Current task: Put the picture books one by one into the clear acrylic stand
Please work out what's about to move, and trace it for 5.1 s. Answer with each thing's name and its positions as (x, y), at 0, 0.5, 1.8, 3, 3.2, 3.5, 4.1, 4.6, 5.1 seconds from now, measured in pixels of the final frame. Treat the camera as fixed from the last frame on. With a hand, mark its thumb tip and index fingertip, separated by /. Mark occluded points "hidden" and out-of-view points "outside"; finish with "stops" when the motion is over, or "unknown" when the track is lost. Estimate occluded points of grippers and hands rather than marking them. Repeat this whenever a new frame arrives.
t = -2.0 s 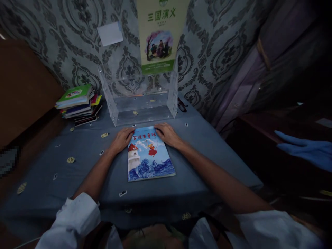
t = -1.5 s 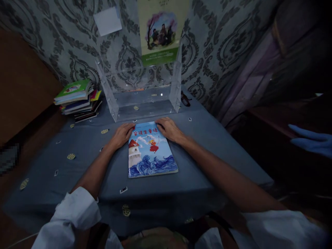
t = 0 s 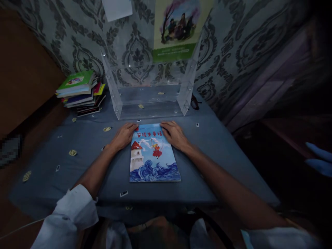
left hand: (134, 131)/(140, 127) (136, 131)/(140, 127) (160, 133)/(163, 125) (151, 129)/(153, 126) (151, 129)/(153, 126) (152, 129)/(153, 127) (154, 131)/(158, 125) (161, 132)/(166, 125) (161, 132)/(166, 125)
right hand: (163, 130)/(156, 127) (163, 131)/(157, 127) (167, 129)/(159, 124) (165, 131)/(159, 127) (165, 131)/(159, 127) (165, 131)/(159, 127) (170, 128)/(162, 122) stops

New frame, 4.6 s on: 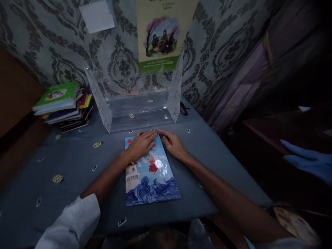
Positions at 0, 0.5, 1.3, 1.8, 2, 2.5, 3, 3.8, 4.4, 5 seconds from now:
blue picture book with lighthouse and waves: (149, 169) (149, 169) (149, 169) (149, 169) (149, 170) (149, 175) (146, 165) (148, 155) (149, 161) (152, 160)
left hand: (154, 142)/(159, 134) (155, 142)/(159, 134) (156, 142)/(157, 136) (138, 142)/(140, 137) (137, 141)/(136, 139) (139, 134)/(134, 143) (137, 126)/(126, 134) (122, 157)/(130, 151) (121, 153)/(131, 144) (118, 181)/(128, 174)
right hand: (163, 137)/(155, 131) (163, 137)/(155, 131) (157, 140)/(153, 133) (155, 145)/(152, 136) (156, 152)/(153, 141) (153, 167)/(152, 149) (161, 172)/(153, 159) (175, 162)/(162, 158) (169, 178)/(160, 173) (167, 180)/(159, 173)

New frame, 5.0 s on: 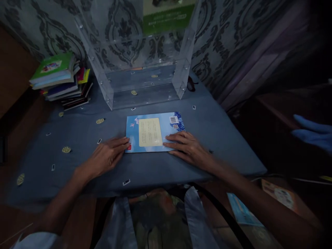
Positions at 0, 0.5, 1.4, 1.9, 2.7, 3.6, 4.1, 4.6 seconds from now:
blue picture book with lighthouse and waves: (155, 132) (158, 132) (158, 131) (157, 132) (157, 133) (156, 132) (150, 136) (147, 132)
left hand: (123, 151)/(132, 146) (145, 135)/(148, 130) (183, 152)/(194, 147) (177, 151)/(190, 149) (179, 153)/(189, 149) (148, 146)/(155, 136) (134, 139)/(135, 133) (132, 133)/(134, 124)
right hand: (169, 151)/(162, 146) (174, 127)/(166, 122) (180, 114)/(171, 110) (178, 118)/(169, 116) (174, 121)/(167, 119) (172, 139)/(169, 129) (173, 129)/(168, 126) (162, 120)/(155, 116)

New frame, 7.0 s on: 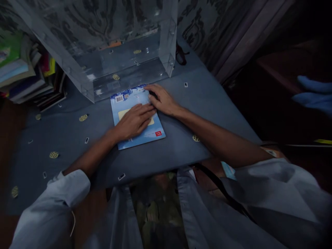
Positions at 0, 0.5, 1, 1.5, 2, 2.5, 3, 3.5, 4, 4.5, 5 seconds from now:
blue picture book with lighthouse and waves: (136, 116) (136, 117) (133, 117) (132, 118) (143, 141) (135, 142) (120, 82) (141, 118) (144, 122) stops
left hand: (150, 119)/(158, 112) (155, 141)/(165, 136) (136, 151)/(150, 144) (122, 153)/(128, 141) (131, 185)/(137, 171) (106, 182)/(110, 168) (101, 99)/(109, 99) (124, 121)/(125, 129) (119, 117)/(120, 113) (122, 111)/(124, 103) (137, 102)/(141, 96)
right hand: (147, 95)/(140, 89) (146, 106)/(141, 99) (155, 132)/(146, 119) (158, 135)/(148, 126) (171, 171)/(161, 153) (177, 152)/(163, 142) (149, 97)/(146, 100) (156, 119)/(168, 124) (161, 114)/(163, 113) (153, 99)/(147, 97) (157, 96)/(148, 93)

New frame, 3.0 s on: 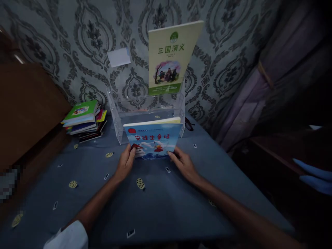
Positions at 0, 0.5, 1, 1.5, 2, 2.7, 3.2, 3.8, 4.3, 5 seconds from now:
blue picture book with lighthouse and waves: (153, 140) (161, 167) (161, 171) stops
left hand: (136, 146)/(139, 146) (146, 166)/(143, 174) (140, 160)/(140, 157) (142, 156)/(144, 150) (155, 152)/(159, 147) (165, 150)/(171, 146) (166, 154)/(173, 152) (171, 165)/(180, 164) (180, 189)/(188, 185) (180, 209)/(193, 202)
right hand: (168, 151)/(164, 152) (173, 171)/(182, 178) (175, 167)/(177, 166) (168, 152)/(164, 150) (172, 150)/(165, 147) (175, 149)/(167, 142) (175, 150)/(168, 143) (174, 150)/(167, 145) (174, 150)/(167, 145) (170, 152)/(166, 146)

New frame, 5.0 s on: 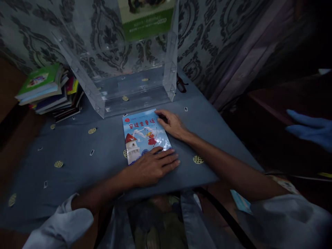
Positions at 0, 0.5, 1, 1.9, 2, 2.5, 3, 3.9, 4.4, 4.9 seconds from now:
left hand: (167, 170)/(179, 163) (162, 174)/(172, 166) (137, 180)/(148, 171) (128, 181)/(137, 172) (128, 182)/(137, 172) (128, 180)/(136, 172) (131, 170)/(138, 162) (130, 126)/(133, 120) (144, 121)/(150, 116) (147, 119)/(152, 115)
right hand: (158, 120)/(153, 114) (157, 122)/(152, 116) (157, 122)/(152, 117) (127, 147)/(119, 142) (126, 141)/(118, 137) (135, 126)/(129, 117) (149, 121)/(144, 112) (153, 119)/(150, 113) stops

